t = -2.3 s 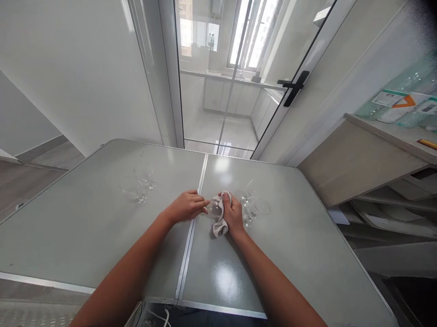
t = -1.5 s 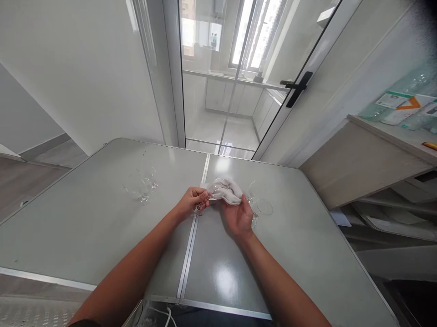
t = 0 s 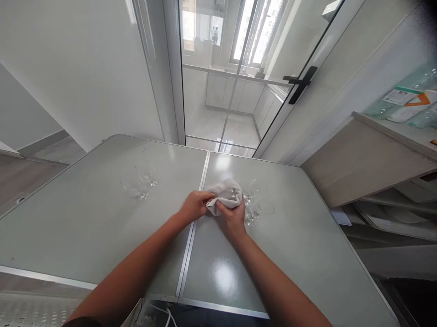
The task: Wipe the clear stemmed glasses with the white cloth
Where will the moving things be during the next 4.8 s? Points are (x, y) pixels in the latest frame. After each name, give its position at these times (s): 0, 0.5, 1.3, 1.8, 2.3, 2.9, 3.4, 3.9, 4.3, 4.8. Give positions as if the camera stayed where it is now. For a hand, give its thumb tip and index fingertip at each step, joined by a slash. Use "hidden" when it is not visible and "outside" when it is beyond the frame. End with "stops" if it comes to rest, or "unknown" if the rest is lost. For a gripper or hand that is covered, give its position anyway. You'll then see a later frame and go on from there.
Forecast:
white cloth: (225, 195) (212, 209) (224, 200) (218, 197) (210, 212) (208, 213) (207, 214) (210, 201) (217, 204) (217, 205)
clear stemmed glass: (221, 197) (213, 209) (225, 189) (221, 186) (214, 190) (213, 192) (210, 192) (206, 190) (216, 201) (220, 204)
left hand: (217, 205)/(215, 207) (208, 211)/(197, 216) (217, 196)/(217, 186) (211, 193)/(220, 185) (208, 186)/(217, 185) (205, 187)/(215, 186) (204, 188)/(214, 186) (201, 198)/(199, 179) (214, 213)/(209, 190) (215, 217)/(212, 192)
right hand: (217, 202)/(228, 191) (215, 205)/(213, 204) (226, 197)/(226, 193) (214, 200)/(215, 198) (215, 200)/(210, 202) unknown

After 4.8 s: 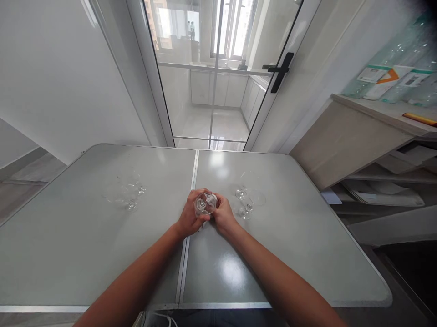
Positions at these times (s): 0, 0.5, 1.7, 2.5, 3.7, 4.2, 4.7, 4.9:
white cloth: (209, 204) (200, 214) (213, 217) (212, 215) (205, 212) (201, 229) (196, 219) (198, 206)
clear stemmed glass: (203, 205) (195, 196) (232, 186) (239, 190) stops
clear stemmed glass: (122, 198) (122, 198) (122, 198) (122, 198) (122, 198) (117, 201) (132, 195) (175, 182)
left hand: (207, 218)/(201, 192) (200, 192)/(193, 178) (206, 192)/(202, 181) (206, 192)/(203, 186) (59, 212)/(72, 211) (136, 202)/(112, 197) (145, 192)/(137, 180) (182, 191)/(176, 175)
right hand: (201, 206)/(205, 200) (203, 222)/(202, 220) (217, 207)/(220, 192) (218, 202)/(222, 194) (204, 204)/(202, 199) (202, 203)/(198, 202) (208, 199)/(203, 201) (209, 201)/(215, 200)

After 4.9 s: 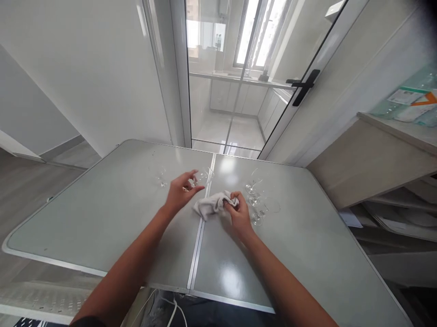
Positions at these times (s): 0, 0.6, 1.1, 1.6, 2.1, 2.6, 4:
white cloth: (214, 204) (224, 205) (228, 200) stops
clear stemmed glass: (196, 180) (219, 204) (221, 198) (219, 200) stops
left hand: (202, 188)/(198, 174) (215, 210)/(219, 198) (214, 205)/(217, 192) stops
right hand: (225, 201)/(230, 202) (223, 211)/(224, 196) (221, 207)/(230, 190) (220, 208)/(225, 192) (219, 209)/(224, 190) (219, 209)/(222, 191) (220, 207)/(222, 195)

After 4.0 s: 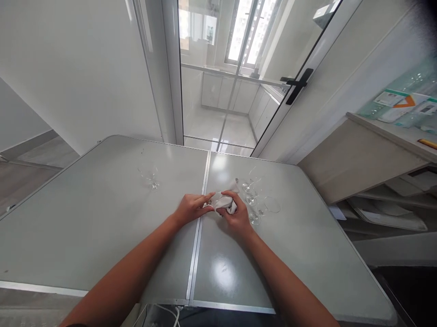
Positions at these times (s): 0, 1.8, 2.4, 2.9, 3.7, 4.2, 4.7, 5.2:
white cloth: (224, 202) hidden (216, 200) (218, 198) (209, 213) (219, 203) (222, 199) (223, 198)
clear stemmed glass: (216, 202) (216, 196) (216, 201) (213, 198) (209, 197) stops
left hand: (213, 208)/(216, 193) (208, 198)/(202, 200) (204, 206)/(207, 209) (210, 205)/(208, 207) (210, 201)/(213, 185) (203, 197)/(206, 180) (211, 209)/(209, 187) (212, 209)/(207, 186)

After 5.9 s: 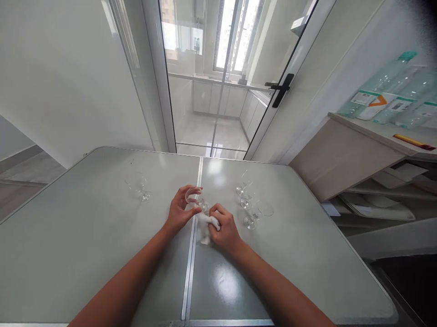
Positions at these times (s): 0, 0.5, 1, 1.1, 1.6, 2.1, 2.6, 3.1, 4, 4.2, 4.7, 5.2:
white cloth: (207, 225) (204, 232) (214, 227) (216, 226) (219, 220) (196, 225) (216, 204) (211, 212) (215, 215) (211, 214) (215, 217) (219, 219)
clear stemmed glass: (195, 200) (200, 200) (222, 190) (227, 189) (234, 185) (234, 189) stops
clear stemmed glass: (138, 187) (138, 187) (138, 187) (138, 187) (138, 187) (139, 185) (199, 211) (203, 213) (204, 220) (202, 218) (206, 223) (206, 230)
left hand: (202, 208)/(194, 188) (205, 210)/(200, 188) (199, 203)/(195, 194) (195, 203)/(191, 200) (129, 189)/(97, 183) (151, 186)/(129, 178) (199, 217)/(203, 201) (200, 217)/(207, 204) (204, 231)/(209, 210) (206, 227)/(209, 212) (209, 234)/(211, 213) (212, 216)/(215, 235)
right hand: (212, 224)/(209, 225) (212, 233)/(199, 212) (219, 222)/(214, 201) (221, 219)/(219, 198) (224, 214)/(226, 196) (203, 223)/(202, 211) (220, 207)/(218, 208) (209, 225)/(209, 202) (217, 216)/(212, 197) (217, 215)/(212, 196) (221, 215)/(216, 196) (228, 214)/(222, 195)

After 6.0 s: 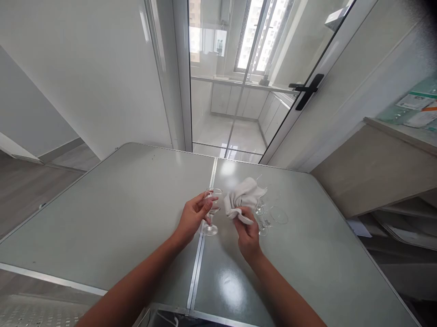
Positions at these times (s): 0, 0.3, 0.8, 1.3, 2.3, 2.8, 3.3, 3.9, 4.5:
white cloth: (243, 199) (228, 208) (233, 213) (242, 228) (229, 213) (224, 219) (224, 221) (224, 223) (221, 225)
clear stemmed glass: (212, 207) (217, 211) (226, 218) (233, 230) (231, 220) (226, 215) (232, 229) (210, 218) (214, 213)
left hand: (214, 204)/(214, 192) (220, 210)/(222, 199) (226, 216)/(225, 221) (228, 235)/(216, 241) (210, 222)/(212, 228) (215, 217)/(212, 225) (226, 232)/(214, 241) (215, 211)/(215, 193) (222, 220)/(218, 198)
right hand: (235, 216)/(233, 217) (223, 218)/(232, 201) (227, 219)/(236, 198) (245, 222)/(237, 208) (226, 232)/(230, 219) (225, 218)/(224, 208) unknown

